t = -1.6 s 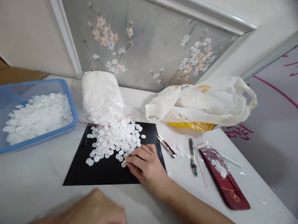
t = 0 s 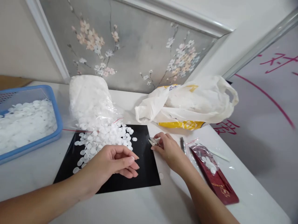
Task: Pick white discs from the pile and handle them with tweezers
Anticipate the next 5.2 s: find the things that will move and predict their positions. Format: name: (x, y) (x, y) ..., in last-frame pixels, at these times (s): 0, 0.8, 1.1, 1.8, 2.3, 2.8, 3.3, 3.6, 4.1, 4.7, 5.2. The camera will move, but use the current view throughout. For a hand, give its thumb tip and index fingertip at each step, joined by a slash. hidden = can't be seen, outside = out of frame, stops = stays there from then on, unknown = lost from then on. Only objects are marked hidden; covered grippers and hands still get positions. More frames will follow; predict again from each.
red-handled metal tweezers: (156, 142) (161, 149) (154, 157) (153, 157) (168, 145) (185, 145) (167, 155) (138, 167) (142, 160) (137, 168) (133, 162)
small white disc: hidden (146, 155) (146, 155) (146, 156) (146, 155) (150, 164) hidden hidden hidden hidden hidden
left hand: (137, 156)/(137, 159) (150, 154)/(149, 157) (150, 154)/(151, 157) (151, 156)/(153, 159) (151, 154)/(151, 154) (157, 166)/(153, 166) (122, 140)/(111, 149) (107, 154)/(109, 152) (109, 165)/(111, 172) (106, 169)/(107, 174) (123, 165)/(121, 170)
right hand: (154, 145)/(153, 140) (164, 153)/(156, 137) (159, 161)/(148, 148) (159, 162)/(148, 150) (169, 150)/(160, 140) (177, 140)/(173, 140) (156, 149)/(156, 156) (132, 166)/(127, 169) (136, 157)/(131, 160) (128, 169)/(124, 169) (124, 160)/(127, 169)

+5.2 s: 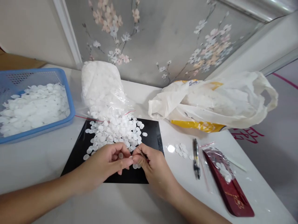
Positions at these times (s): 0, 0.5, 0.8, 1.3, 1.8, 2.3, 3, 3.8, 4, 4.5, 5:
red-handled metal tweezers: (145, 157) (159, 150) (165, 153) (146, 165) (157, 150) (145, 153) (142, 151) (136, 160) (143, 151) (132, 152) (163, 152)
left hand: (133, 158)/(130, 163) (131, 164)/(124, 165) (121, 144)/(107, 159) (127, 148)/(127, 157) (132, 165)/(131, 167) (121, 158)/(121, 155) (125, 144)/(121, 155) (118, 149)/(119, 157) (123, 162)/(118, 162) (117, 152)/(113, 154) (143, 138)/(143, 157)
right hand: (133, 153)/(136, 162) (152, 148)/(149, 150) (159, 150)/(152, 151) (140, 168)/(142, 170) (146, 147)/(144, 153) (140, 157)/(141, 160) (137, 154)/(139, 157) (129, 166)/(131, 167) (135, 153)/(132, 155) (128, 156)/(125, 158) (141, 152)/(142, 154)

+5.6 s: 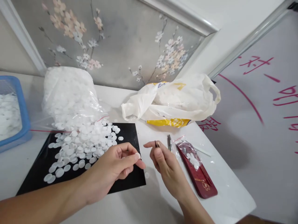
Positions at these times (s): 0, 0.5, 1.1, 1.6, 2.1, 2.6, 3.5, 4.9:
red-handled metal tweezers: (157, 146) (143, 152) (140, 154) (140, 155) (141, 156) (141, 156) (143, 162) (117, 160)
left hand: (141, 153)/(137, 159) (136, 147)/(137, 151) (138, 148)/(140, 157) (138, 150)/(140, 159) (138, 151)/(140, 159) (138, 151)/(140, 160) (94, 134)/(100, 130) (87, 147)/(80, 160)
right hand: (155, 146)/(144, 147) (148, 158)/(140, 144) (147, 161)/(137, 147) (146, 161)/(137, 148) (147, 161)/(138, 149) (147, 161)/(138, 149) (132, 156)/(138, 168) (111, 159)/(107, 161)

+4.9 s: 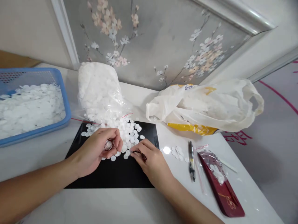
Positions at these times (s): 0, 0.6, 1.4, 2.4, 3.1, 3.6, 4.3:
red-handled metal tweezers: (141, 155) (147, 150) (148, 148) (134, 158) (147, 150) (136, 158) (192, 153)
small white disc: hidden hidden hidden hidden hidden (124, 159) (172, 155)
left hand: (119, 137)/(115, 148) (132, 145)/(131, 148) (134, 144)/(129, 155) (124, 137)/(126, 143) (136, 147)/(133, 150) (123, 124)/(110, 145) (175, 152)/(170, 155)
right hand: (135, 152)/(131, 154) (134, 151)/(132, 156) (133, 150)/(137, 157) (133, 154)/(129, 159) (132, 151)/(136, 157) (128, 160)/(129, 164) (189, 150)/(177, 141)

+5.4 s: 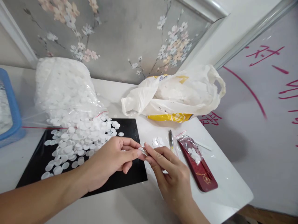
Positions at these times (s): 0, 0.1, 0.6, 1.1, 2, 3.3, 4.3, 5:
red-handled metal tweezers: (146, 152) (145, 152) (145, 153) (144, 153) (144, 154) (165, 158) (111, 180) (120, 172)
left hand: (142, 151)/(144, 155) (142, 151)/(143, 155) (144, 151)/(144, 156) (144, 152)/(144, 156) (143, 151)/(145, 156) (97, 111)/(89, 130) (75, 177)/(76, 178) (81, 172)/(82, 179)
right hand: (151, 158)/(143, 145) (151, 158)/(142, 146) (151, 157)/(143, 146) (152, 158)/(142, 147) (151, 157)/(142, 147) (152, 152)/(155, 159) (108, 173)/(98, 181) (107, 176)/(109, 184)

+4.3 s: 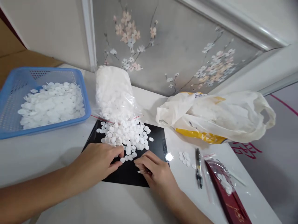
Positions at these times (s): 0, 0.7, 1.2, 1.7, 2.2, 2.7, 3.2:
red-handled metal tweezers: (146, 171) (154, 167) (154, 162) (155, 164) (156, 164) (152, 166) (160, 158)
small white disc: hidden hidden hidden (127, 165) (131, 166) (135, 166) (132, 165)
left hand: (118, 158)/(117, 159) (122, 156)/(122, 162) (124, 162)/(121, 167) (118, 144)/(120, 150) (121, 161)/(122, 172) (137, 161)/(131, 168) (136, 160)/(129, 166)
right hand: (144, 164)/(135, 168) (142, 167)/(144, 174) (147, 156)/(139, 155) (146, 158)/(138, 155) (147, 157)/(139, 156) (135, 168)/(135, 172) (150, 155)/(152, 167)

